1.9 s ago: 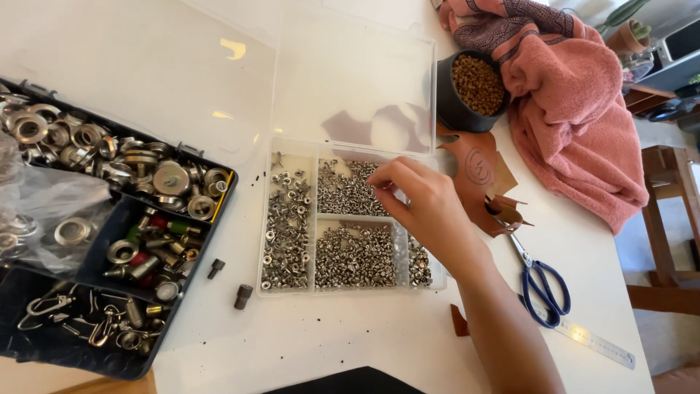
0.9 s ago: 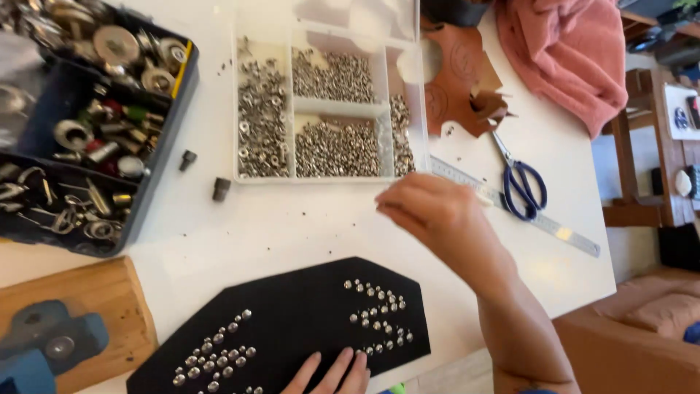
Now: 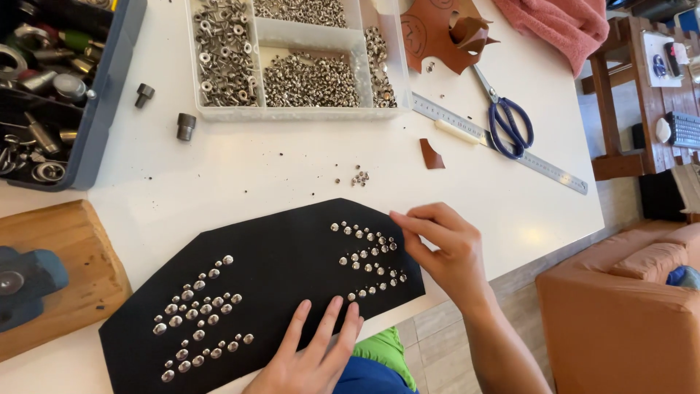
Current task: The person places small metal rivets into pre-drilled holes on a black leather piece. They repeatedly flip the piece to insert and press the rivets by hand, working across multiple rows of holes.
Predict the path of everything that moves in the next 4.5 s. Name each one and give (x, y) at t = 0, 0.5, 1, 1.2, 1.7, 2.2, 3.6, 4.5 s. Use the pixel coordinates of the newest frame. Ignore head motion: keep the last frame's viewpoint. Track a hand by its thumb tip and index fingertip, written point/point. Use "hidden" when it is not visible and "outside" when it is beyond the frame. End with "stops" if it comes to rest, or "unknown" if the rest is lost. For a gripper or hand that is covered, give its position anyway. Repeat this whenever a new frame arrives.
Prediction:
small silver rivet: (392, 214) (404, 272) (407, 268) (407, 269) (405, 270) (405, 275) hidden hidden
left hand: (353, 349)/(361, 313) (356, 355)/(343, 334) (341, 310)/(317, 287) (342, 319)/(319, 282) (338, 316)/(316, 286) (336, 320)/(315, 287) (342, 324)/(320, 286) (340, 329)/(318, 287)
right hand: (405, 225)/(393, 215) (409, 272)/(409, 271) (411, 270)/(409, 270) (411, 271)/(409, 272) (406, 284)/(407, 276) (406, 299)/(403, 279) (398, 275)/(399, 272) (367, 189)/(370, 182)

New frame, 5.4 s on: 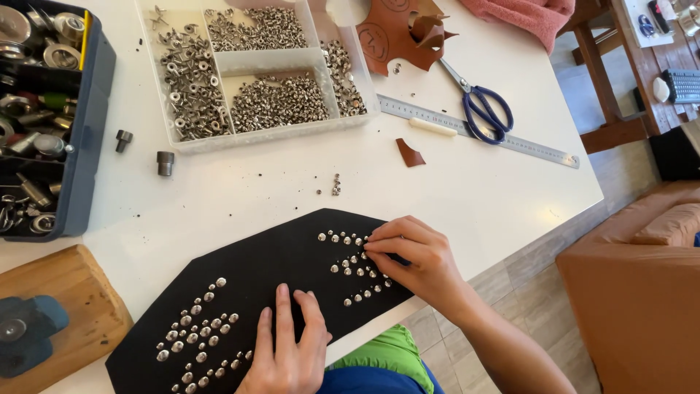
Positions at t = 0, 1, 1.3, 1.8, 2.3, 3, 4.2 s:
small silver rivet: hidden hidden hidden hidden (360, 231) (356, 251) hidden
right hand: (367, 251)/(366, 250) (372, 253)/(368, 246) (365, 272)/(366, 253) (348, 174)/(339, 168) (358, 236)/(359, 232) (359, 255)/(360, 250) (354, 188)/(349, 178)

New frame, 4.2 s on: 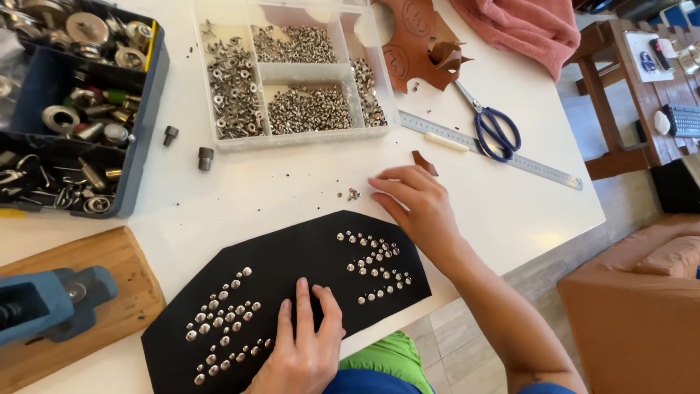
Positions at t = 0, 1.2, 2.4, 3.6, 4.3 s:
right hand: (374, 192)/(370, 182) (362, 257)/(369, 258) (364, 262)/(371, 259) (362, 259)/(371, 241) (353, 254)/(358, 248)

